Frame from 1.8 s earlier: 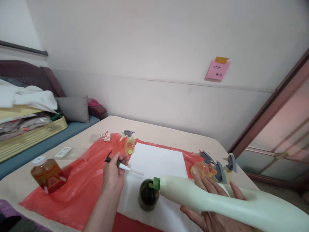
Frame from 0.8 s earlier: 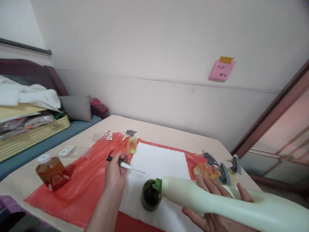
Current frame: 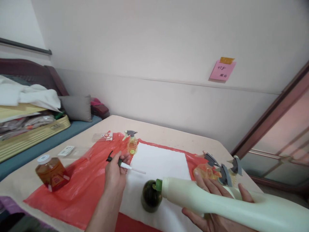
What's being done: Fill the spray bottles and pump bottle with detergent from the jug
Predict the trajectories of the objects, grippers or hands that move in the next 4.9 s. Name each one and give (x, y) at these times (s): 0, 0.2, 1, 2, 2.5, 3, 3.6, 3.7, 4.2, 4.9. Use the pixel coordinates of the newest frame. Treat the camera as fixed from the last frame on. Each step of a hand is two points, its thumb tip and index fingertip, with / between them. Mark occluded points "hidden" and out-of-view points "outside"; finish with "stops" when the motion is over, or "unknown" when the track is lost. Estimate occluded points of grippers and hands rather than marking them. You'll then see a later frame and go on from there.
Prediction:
pale green detergent jug: (229, 206) (228, 206) (228, 206) (227, 205) (227, 205) (227, 205) (227, 204) (227, 204) (223, 203) (224, 203)
black pump head with tube: (119, 163) (119, 163) (120, 163) (119, 163) (120, 163) (119, 163) (122, 163) (121, 163) (122, 163) (131, 164)
left hand: (121, 153)/(120, 157) (120, 154)/(120, 157) (121, 153)/(121, 157) (121, 153)/(120, 156) (121, 153)/(120, 156) (120, 153)/(120, 156) (123, 154)/(123, 155) (123, 154)/(123, 155) (124, 153)/(125, 156) (137, 153)/(137, 159)

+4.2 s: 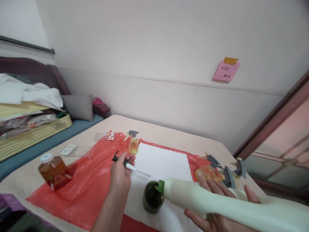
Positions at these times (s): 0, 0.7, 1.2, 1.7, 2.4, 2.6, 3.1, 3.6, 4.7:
pale green detergent jug: (232, 207) (232, 208) (233, 208) (205, 189) (185, 175) stops
dark green pump bottle: (154, 197) (154, 197) (154, 197) (154, 197) (154, 197) (154, 197) (156, 200) (160, 194) (160, 190)
black pump head with tube: (125, 163) (133, 165) (137, 163) (142, 164) (157, 175) (156, 171) (160, 181) (146, 169) (140, 168)
left hand: (126, 153)/(128, 156) (140, 153)/(140, 159) (146, 155)/(145, 163) (151, 158)/(151, 166) (167, 174)/(162, 182) (166, 171)/(162, 180) (168, 180)/(164, 187) (154, 165)/(160, 171) (151, 162)/(153, 165)
right hand: (194, 203)/(200, 173) (193, 202)/(199, 175) (192, 203)/(200, 179) unknown

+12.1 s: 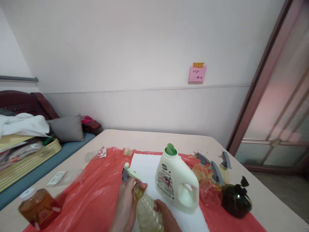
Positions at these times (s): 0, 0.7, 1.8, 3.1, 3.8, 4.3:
pale green detergent jug: (176, 182) (176, 182) (180, 182) (213, 213) (206, 214) (207, 210)
grey and green spray trigger head: (129, 174) (84, 178) (92, 175) (91, 174) stops
left hand: (134, 173)/(135, 179) (94, 173)/(97, 176) (102, 171)/(104, 174) (101, 170)/(101, 174) stops

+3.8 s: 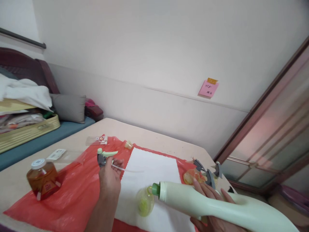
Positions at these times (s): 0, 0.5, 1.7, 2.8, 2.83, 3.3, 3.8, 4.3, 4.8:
pale green detergent jug: (216, 208) (214, 206) (214, 204) stops
right hand: (186, 213)/(192, 181) (193, 204)/(190, 180) (187, 206)/(187, 178) stops

